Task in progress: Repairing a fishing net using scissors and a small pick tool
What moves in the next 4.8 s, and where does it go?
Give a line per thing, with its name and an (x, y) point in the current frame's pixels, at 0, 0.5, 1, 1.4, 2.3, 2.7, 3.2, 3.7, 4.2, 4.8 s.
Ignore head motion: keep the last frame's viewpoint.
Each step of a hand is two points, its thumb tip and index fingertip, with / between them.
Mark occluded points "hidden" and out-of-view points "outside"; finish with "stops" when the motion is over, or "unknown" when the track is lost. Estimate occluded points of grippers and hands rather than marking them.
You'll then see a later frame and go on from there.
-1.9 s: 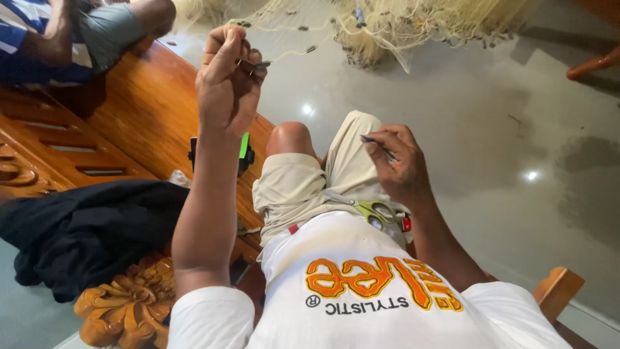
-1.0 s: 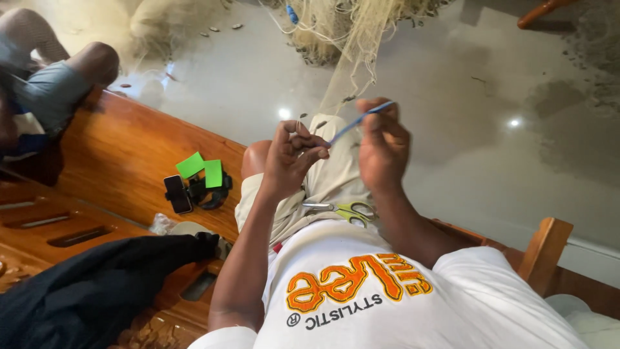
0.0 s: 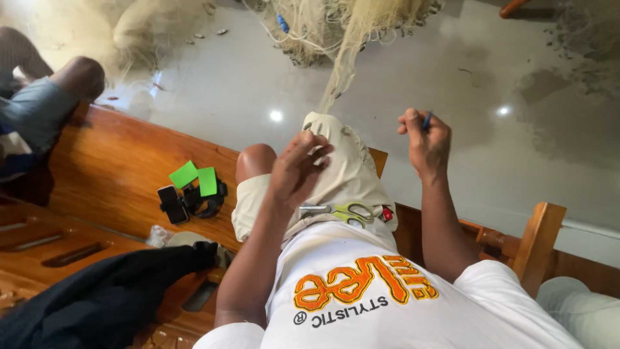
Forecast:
green-handled scissors: (341, 211) (341, 211) (341, 211) (341, 211) (341, 211) (351, 212) (404, 173) (453, 79) (443, 79) (441, 75)
blue netting needle pick: (426, 121) (492, 131) (553, 171) (559, 171) (439, 151) (364, 211) (413, 166) (485, 99) (472, 94) (470, 92)
pale fishing net with weights: (344, 31) (381, 10) outside outside outside outside outside outside outside outside
left hand: (309, 136)/(314, 142) (405, 137)/(407, 171) (378, 61)/(413, 45) (428, 69)/(454, 55) (416, 44)/(389, 59) (399, 46)/(371, 73) (402, 45)/(392, 65) (410, 40)/(387, 75) (396, 46)/(372, 79) (388, 48)/(355, 80)
right hand: (411, 111)/(402, 123) (482, 112)/(467, 100) (555, 153)/(555, 140) (562, 151)/(559, 141) (418, 149)/(417, 147) (362, 221)/(352, 201) (414, 177)/(406, 151) (455, 96)/(476, 57) (447, 93)/(458, 53) (449, 91)/(461, 49)

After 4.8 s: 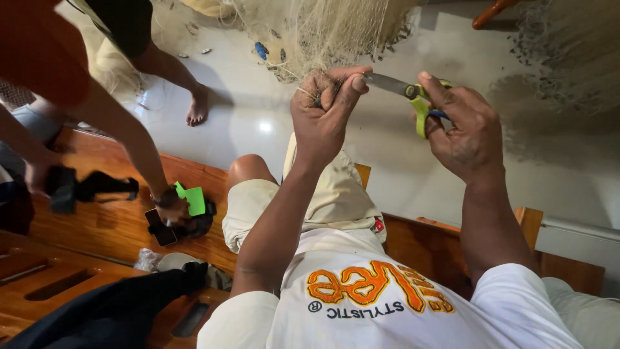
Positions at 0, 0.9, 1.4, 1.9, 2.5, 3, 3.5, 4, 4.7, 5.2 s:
green-handled scissors: (413, 94) (437, 79) (426, 71) (426, 75) (467, 59) (443, 74) (440, 75) (403, 139) (328, 226) (328, 226)
blue netting needle pick: (437, 113) (467, 100) (456, 84) (452, 86) (491, 80) (464, 93) (464, 94) (421, 138) (412, 93) (398, 28)
pale fishing net with weights: (329, 31) (334, 22) (332, 18) (334, 21) (334, 18) (335, 24) (330, 27) (322, 19) (334, 14) (323, 14)
left hand: (355, 80)/(327, 109) (336, 68)/(318, 95) (346, 68)/(323, 96) (355, 73)/(331, 99) (369, 85)/(322, 94) (370, 78)/(329, 99) (373, 79)/(330, 96) (319, 51)/(328, 61) (284, 36)/(313, 28) (401, 68)/(343, 74)
right hand: (419, 112)/(425, 75) (433, 98)/(445, 57) (429, 90)/(435, 45) (435, 88)/(434, 49) (453, 73)/(478, 31) (472, 94)/(455, 50) (472, 94)/(450, 52) (411, 142)/(408, 114) (368, 156)/(363, 152) (408, 26)/(408, 28)

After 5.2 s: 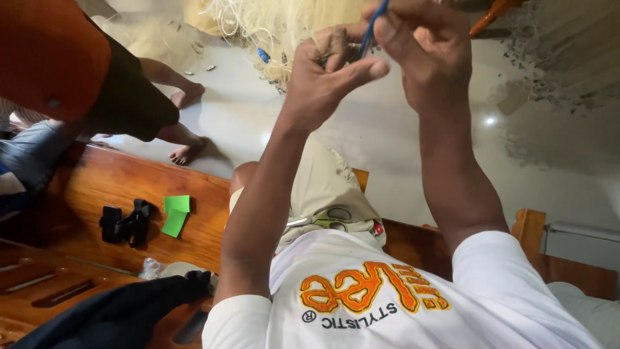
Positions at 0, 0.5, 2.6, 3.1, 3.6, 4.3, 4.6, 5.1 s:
blue netting needle pick: (373, 26) (486, 29) hidden (395, 57) (398, 50) (396, 51) (398, 51) (399, 55)
pale fishing net with weights: (305, 16) (316, 21) (314, 28) (309, 36) (309, 40) stops
left hand: (379, 63)/(327, 71) (349, 52)/(303, 72) (338, 48)/(302, 69) (350, 57)/(313, 82) (349, 69)/(321, 84) (350, 70)/(319, 86) (351, 70)/(320, 84) (353, 68)/(319, 89)
right hand: (382, 24)/(382, 26) outside/(530, 28) unknown

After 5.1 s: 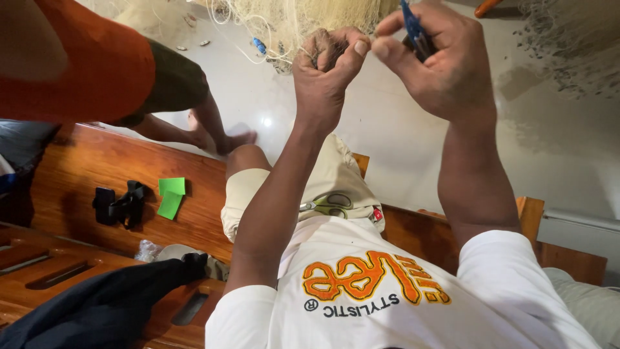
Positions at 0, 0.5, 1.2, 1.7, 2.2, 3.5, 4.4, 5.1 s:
blue netting needle pick: (415, 31) (408, 31) (398, 23) (374, 22) (386, 67) (384, 112) (392, 38) (367, 33)
pale fishing net with weights: (315, 15) (318, 10) (317, 4) outside outside outside outside outside
left hand: (363, 45)/(324, 68) (362, 46)/(323, 63) (366, 43)/(325, 61) (374, 29)/(365, 27) (362, 27)/(323, 44) (358, 30)/(320, 45) (319, 54)/(292, 66) (303, 32)/(344, 35)
right hand: (373, 38)/(384, 38) (389, 17)/(396, 22) (394, 4)/(413, 3) (363, 34)/(355, 20) (397, 69)/(388, 64) (370, 115)/(372, 135) (404, 38)/(384, 27) (368, 36)/(370, 8)

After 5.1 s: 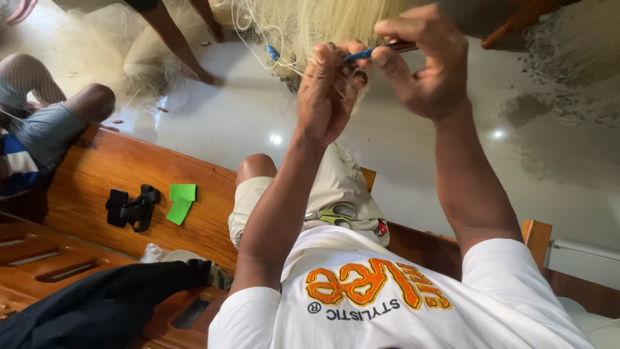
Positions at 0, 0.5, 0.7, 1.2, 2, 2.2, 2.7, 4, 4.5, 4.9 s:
blue netting needle pick: (378, 50) (467, 169) (427, 55) (515, 133) (400, 49) (389, 44) (381, 45) (368, 63) (441, 61) (486, 149)
left hand: (321, 48)/(357, 52) (309, 67)/(331, 81) (345, 75)/(326, 80) (362, 66)/(353, 62) (332, 62)/(342, 50) (327, 57)/(344, 56) (301, 39)/(334, 71) (335, 76)/(349, 77) (342, 67)/(347, 70) (363, 68)/(328, 74)
right hand: (379, 52)/(381, 29) (425, 156)/(434, 150) (422, 66)/(419, 50) (472, 142)/(446, 121) (397, 42)/(395, 31) (379, 37)/(383, 37) (379, 55)/(382, 18) (376, 63)/(366, 35) (439, 77)/(439, 67) (452, 166)/(426, 140)

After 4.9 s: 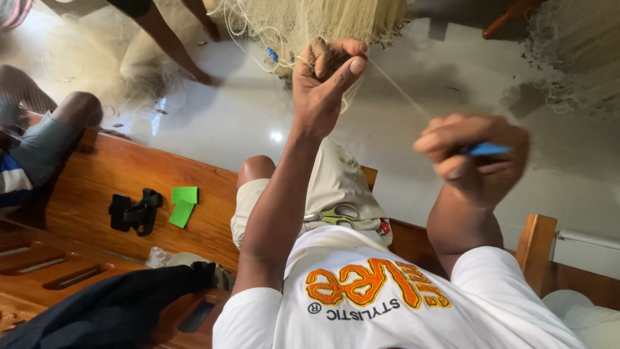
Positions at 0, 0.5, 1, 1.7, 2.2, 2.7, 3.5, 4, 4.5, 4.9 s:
blue netting needle pick: (484, 149) (461, 57) (373, 50) (383, 29) (585, 88) (389, 153) (371, 59) (376, 61) (472, 66) (394, 148)
left hand: (358, 66)/(322, 73) (342, 58)/(312, 77) (348, 68)/(324, 87) (356, 66)/(330, 85) (341, 57)/(321, 78) (353, 59)/(339, 53) (362, 85)/(333, 95) (340, 66)/(332, 85) (335, 57)/(345, 50) (329, 58)/(322, 80)
right hand: (450, 168)/(423, 141) (456, 77)/(427, 48) (381, 56)/(373, 63) (395, 41)/(398, 21) (590, 92)/(607, 73) (386, 169)/(367, 140) (370, 61)/(368, 51) (373, 63)/(372, 47) (458, 75)/(449, 74) (372, 141)/(364, 133)

